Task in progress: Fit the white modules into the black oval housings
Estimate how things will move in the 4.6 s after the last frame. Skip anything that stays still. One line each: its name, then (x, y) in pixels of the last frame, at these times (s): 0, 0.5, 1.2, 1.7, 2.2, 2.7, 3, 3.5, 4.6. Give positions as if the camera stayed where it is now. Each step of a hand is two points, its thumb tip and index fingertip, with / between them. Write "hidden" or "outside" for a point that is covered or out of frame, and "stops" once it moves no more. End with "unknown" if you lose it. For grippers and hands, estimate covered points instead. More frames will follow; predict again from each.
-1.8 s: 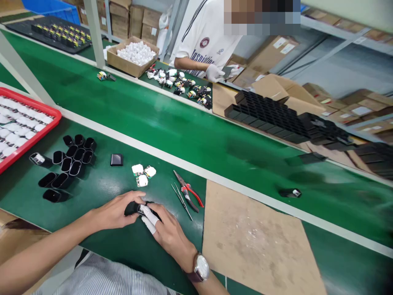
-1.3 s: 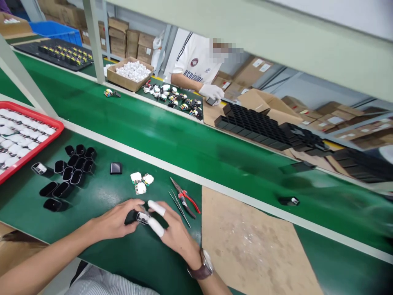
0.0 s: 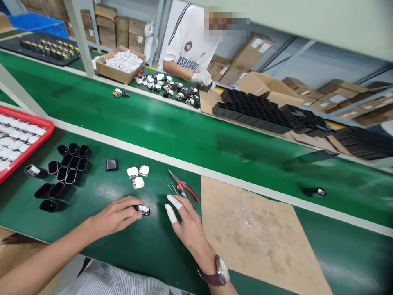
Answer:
black oval housing: (141, 211) (143, 207) (123, 126) (152, 140) stops
black oval housing: (112, 165) (112, 165) (112, 165) (119, 188) (141, 205) (140, 208) (141, 208) (142, 211) (139, 212)
white module: (144, 170) (144, 170) (144, 170) (149, 175) (160, 203) (154, 213) (151, 212) (150, 212) (145, 211)
left hand: (137, 217)/(140, 220) (128, 190)/(127, 191) (121, 133)/(121, 127) (124, 193)/(132, 181) (146, 212)/(151, 196) (142, 212)/(148, 190) (141, 212)/(147, 191) (144, 216)/(151, 195) (140, 218)/(149, 196)
right hand: (170, 208)/(166, 195) (165, 213)/(158, 204) (171, 207)/(165, 197) (153, 181)/(149, 176) (164, 208)/(162, 194) (159, 218)/(155, 203) (157, 217)/(153, 199) (161, 217)/(152, 206) (149, 219)/(148, 205)

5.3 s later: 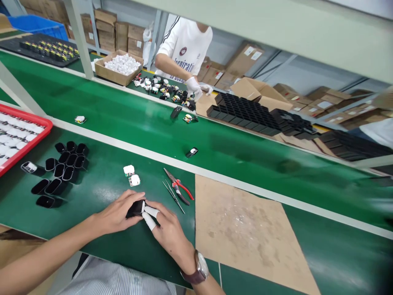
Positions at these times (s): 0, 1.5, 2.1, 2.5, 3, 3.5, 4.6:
black oval housing: (136, 209) (128, 204) (127, 203) (129, 205) (146, 209) (137, 125) (158, 138)
white module: (143, 207) (134, 204) (128, 201) (134, 201) (150, 209) hidden (159, 136)
white module: (134, 180) (134, 180) (134, 180) (134, 180) (134, 180) (134, 180) (139, 187)
left hand: (138, 215)/(145, 194) (135, 210)/(143, 191) (136, 213)/(143, 190) (132, 210)/(140, 208) (137, 213)/(136, 217) (128, 122)/(121, 126) (105, 162)/(103, 156)
right hand: (148, 214)/(144, 210) (149, 214)/(146, 205) (145, 216)/(142, 203) (143, 213)/(138, 206) (145, 215)/(140, 206) (159, 218)/(156, 205) (140, 190)/(138, 180)

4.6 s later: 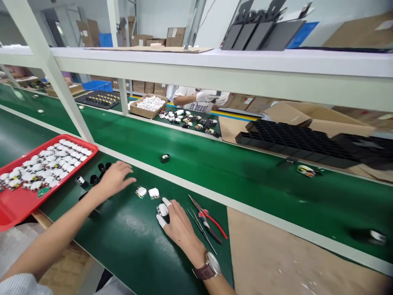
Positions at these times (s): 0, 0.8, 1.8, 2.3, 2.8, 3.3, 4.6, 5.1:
black oval housing: hidden (154, 212) (153, 211) (154, 210) (154, 210) (159, 207) (194, 169) (194, 169)
black oval housing: (116, 179) (116, 179) (116, 179) (116, 179) (116, 179) (116, 179) (114, 175) (124, 178)
white module: (163, 210) (169, 222) (161, 216) (161, 215) (159, 210) (162, 207) (195, 168) (195, 168)
white module: (154, 193) (154, 193) (154, 193) (154, 193) (154, 193) (154, 193) (161, 213) (167, 227)
left hand: (135, 181)/(134, 175) (159, 227)/(159, 219) (156, 226)/(164, 207) (157, 227)/(164, 206) (158, 232)/(165, 206) (156, 227)/(161, 231) (120, 182)/(119, 182) (121, 180)/(119, 179)
right hand: (164, 213)/(162, 202) (172, 232)/(170, 214) (168, 229)/(163, 223) (168, 230)/(164, 226) (167, 234)/(163, 217) (165, 231)/(159, 218) (158, 218)/(158, 206) (171, 233)/(166, 221)

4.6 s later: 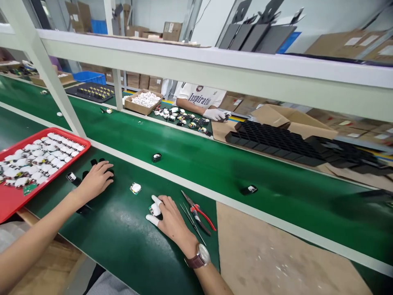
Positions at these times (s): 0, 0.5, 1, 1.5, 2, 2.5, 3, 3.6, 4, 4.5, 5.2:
black oval housing: (108, 172) (119, 174) (130, 180) (146, 187) (149, 207) (150, 211) (151, 212) (151, 213) (151, 210) (154, 210) (159, 185)
white module: (155, 209) (161, 222) (162, 219) (164, 218) (166, 214) (160, 214) (157, 213) (154, 212) (155, 210) (158, 209) (151, 172)
left hand: (114, 179)/(113, 178) (115, 176)/(113, 176) (124, 175)/(128, 165) (145, 195)/(145, 192) (151, 216)/(157, 197) (153, 222)/(160, 208) (151, 219)/(161, 208) (153, 223)/(161, 211) (152, 218)/(155, 218) (152, 218)/(157, 218) (152, 181)/(150, 182)
right hand: (152, 213)/(152, 202) (165, 227)/(160, 217) (165, 226)/(162, 212) (165, 228)/(164, 214) (171, 222)/(169, 207) (166, 221)/(163, 206) (162, 223)/(160, 202) (161, 224)/(155, 216) (160, 223)/(155, 210) (163, 225)/(158, 209) (174, 238)/(168, 226)

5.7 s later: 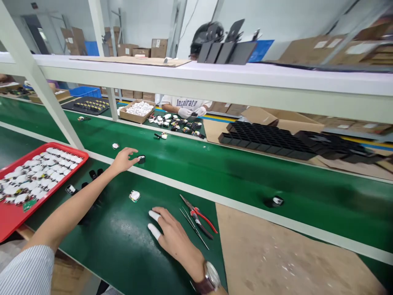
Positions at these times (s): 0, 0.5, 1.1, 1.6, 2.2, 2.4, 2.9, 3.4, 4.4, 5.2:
black oval housing: (141, 159) (236, 187) stops
black oval housing: (80, 220) (79, 222) (146, 210) (143, 212) (150, 214) (149, 214) (148, 217) (147, 219) (149, 217) (152, 220)
white module: (141, 157) (238, 186) stops
white module: (134, 196) (141, 203) (166, 222) (161, 217) (157, 216) (156, 217) (152, 215) (152, 217) (152, 217) (156, 219)
white module: (115, 146) (115, 146) (115, 146) (115, 146) (115, 146) (115, 146) (115, 146) (115, 146) (115, 146) (168, 174)
left hand: (140, 159)/(138, 155) (79, 223)/(78, 226) (152, 223)/(155, 198) (144, 215)/(156, 201) (148, 220)/(155, 199) (148, 220)/(155, 200) (149, 224)/(155, 199) (147, 225)/(155, 206) (149, 222)/(151, 224) (150, 225)/(154, 215)
right hand: (153, 225)/(149, 213) (146, 207)/(140, 200) (171, 230)/(167, 214) (165, 223)/(160, 208) (161, 224)/(155, 209) (161, 224)/(154, 212) (159, 227)/(154, 211) (157, 225)/(151, 218) (160, 227)/(152, 214) (170, 178)/(167, 170)

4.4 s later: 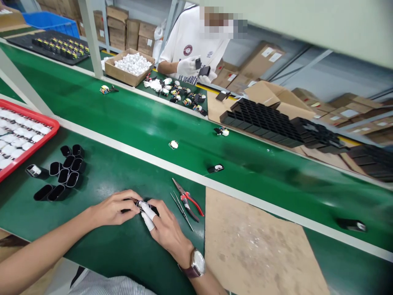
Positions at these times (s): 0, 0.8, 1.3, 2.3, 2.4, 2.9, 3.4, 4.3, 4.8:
black oval housing: (136, 204) (140, 208) (141, 206) (138, 207) (138, 206) (137, 206) (137, 206) (143, 207) (136, 144)
white module: (140, 204) (144, 207) (145, 206) (144, 205) (144, 206) (143, 206) (143, 205) (145, 206) (138, 143)
white module: (174, 144) (163, 155) (145, 178) stops
metal tweezers: (182, 212) (182, 212) (176, 197) (160, 212) (159, 210) (157, 208) (157, 208) (171, 211) (176, 203)
left hand: (137, 210)/(139, 213) (138, 214)/(144, 203) (139, 210)/(142, 203) (138, 210)/(142, 198) (139, 211)/(142, 199) (139, 211)/(141, 198) (139, 211)/(141, 197) (143, 212)/(146, 215) (135, 145)/(133, 147)
right hand: (149, 214)/(141, 202) (164, 159)/(161, 149) (172, 211)/(168, 200) (166, 223)/(159, 224) (166, 221)/(159, 223) (161, 216)/(156, 222) (163, 217)/(159, 225) (151, 215)/(147, 205) (188, 219)/(178, 206)

